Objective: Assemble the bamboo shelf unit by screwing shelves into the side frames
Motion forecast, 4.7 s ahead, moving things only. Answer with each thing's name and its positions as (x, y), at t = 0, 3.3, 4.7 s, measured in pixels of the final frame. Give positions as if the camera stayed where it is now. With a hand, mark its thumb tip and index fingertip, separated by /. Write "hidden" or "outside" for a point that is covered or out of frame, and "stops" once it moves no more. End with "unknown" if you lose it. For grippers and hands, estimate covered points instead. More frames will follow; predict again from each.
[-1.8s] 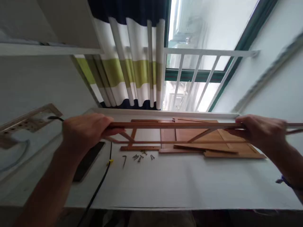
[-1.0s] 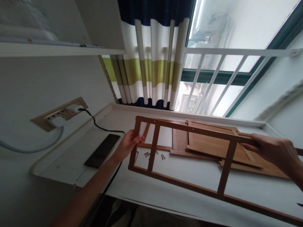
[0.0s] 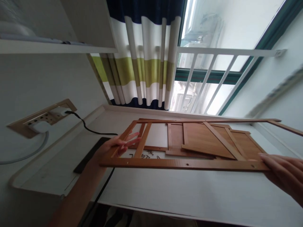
ladder-shaped bamboo side frame: (218, 142) (211, 148) (219, 145)
bamboo shelf panel: (211, 140) hidden (258, 181)
left hand: (127, 142)/(135, 132) (149, 144)/(148, 147) (158, 138)/(158, 142)

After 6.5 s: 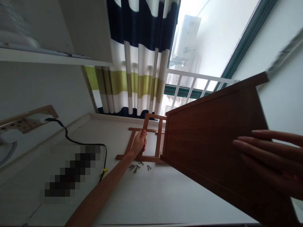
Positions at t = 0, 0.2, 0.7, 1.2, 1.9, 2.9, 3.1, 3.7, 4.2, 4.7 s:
ladder-shaped bamboo side frame: (159, 137) (154, 140) (150, 142) (192, 151) (193, 150) (186, 151) stops
bamboo shelf panel: (218, 145) (207, 142) (190, 139) (175, 134) (171, 131) (184, 120) (181, 127) (195, 96) (201, 122) (183, 126)
left hand: (146, 131)/(147, 136) (145, 132)/(147, 137) (145, 135)/(147, 139) (145, 137)/(145, 142) (144, 141)/(145, 144) (165, 148)/(169, 139) (161, 142)/(163, 133) (167, 152)/(168, 136) (158, 152)/(159, 140) (145, 148)/(142, 142)
right hand: (264, 172)/(240, 170) (241, 152)/(231, 154) (224, 138)/(211, 142) (196, 124)/(190, 126) (185, 113)/(178, 116) (193, 88)/(193, 81) (186, 88)/(186, 80) (172, 152)/(166, 131) (175, 151)/(176, 146) (162, 146)/(161, 146)

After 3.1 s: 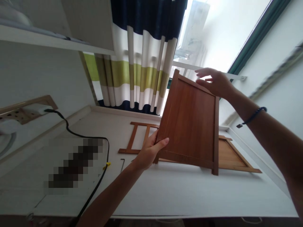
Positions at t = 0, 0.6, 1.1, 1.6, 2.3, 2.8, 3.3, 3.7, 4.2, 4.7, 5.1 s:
ladder-shaped bamboo side frame: (199, 148) (199, 148) (199, 148) (192, 147) (186, 144) (186, 145) (185, 145) (187, 144) (186, 145) (183, 146) (181, 146)
bamboo shelf panel: (190, 123) (209, 91) (209, 119) (189, 122) (185, 116) (182, 113) (184, 114) (176, 125) (188, 133) (199, 127) (194, 122)
left hand: (169, 138)/(171, 129) (174, 148)/(176, 132) (163, 148)/(164, 136) (148, 142)/(145, 137) (148, 142)/(146, 136) (148, 143)/(146, 137) (148, 143)/(146, 137) (148, 142)/(146, 137) (149, 142)/(151, 142) stops
right hand: (197, 82)/(196, 73) (182, 150)/(174, 127) (181, 147)/(181, 142) (167, 141)/(165, 141) (163, 140)/(164, 143) (161, 142)/(163, 147) (165, 139)/(167, 139) (191, 137)/(191, 135) (181, 141)/(184, 141) (175, 146)/(178, 144) (170, 145)/(172, 145)

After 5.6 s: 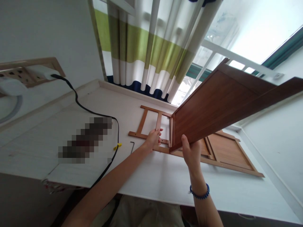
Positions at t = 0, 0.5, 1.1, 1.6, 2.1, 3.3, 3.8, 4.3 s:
ladder-shaped bamboo side frame: (207, 142) (207, 142) (207, 142) (208, 143) (209, 142) (251, 140) (276, 125) outside
bamboo shelf panel: (218, 104) (217, 101) (215, 101) (216, 102) (213, 100) outside outside outside
left hand: (160, 130)/(163, 130) (160, 130)/(162, 130) (160, 131)/(162, 131) (161, 131)/(162, 130) (161, 132)/(162, 131) (187, 111)/(186, 115) unknown
right hand: (183, 135)/(184, 138) (182, 135)/(182, 139) (181, 135)/(182, 145) (176, 140)/(174, 148) (174, 141)/(172, 149) (248, 172)/(241, 169) unknown

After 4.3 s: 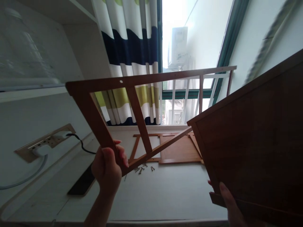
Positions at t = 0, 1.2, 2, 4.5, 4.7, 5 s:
ladder-shaped bamboo side frame: (182, 104) (147, 107) (148, 108) hidden (165, 65) (157, 74)
bamboo shelf panel: (256, 148) (227, 145) (231, 144) (204, 124) (218, 132) (218, 126)
left hand: (109, 148)/(120, 144) (103, 159)/(113, 162) (131, 219)/(126, 199) unknown
right hand: (218, 183)/(218, 183) (219, 181)/(203, 175) (204, 178)/(197, 177) (187, 128)/(175, 126) (185, 125)/(174, 125) unknown

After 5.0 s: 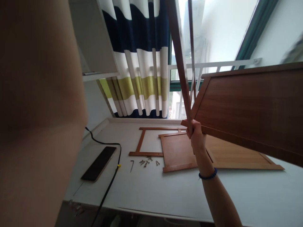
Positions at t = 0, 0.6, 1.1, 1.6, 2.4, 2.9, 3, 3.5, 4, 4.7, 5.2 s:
ladder-shaped bamboo side frame: (165, 61) (146, 85) (150, 137) (145, 135) (176, 114) (180, 85) (181, 77) (169, 83) (197, 76) (194, 120) (207, 126)
bamboo shelf panel: (237, 127) (243, 112) (192, 102) (202, 106) outside outside (276, 168) (199, 147) (188, 143) stops

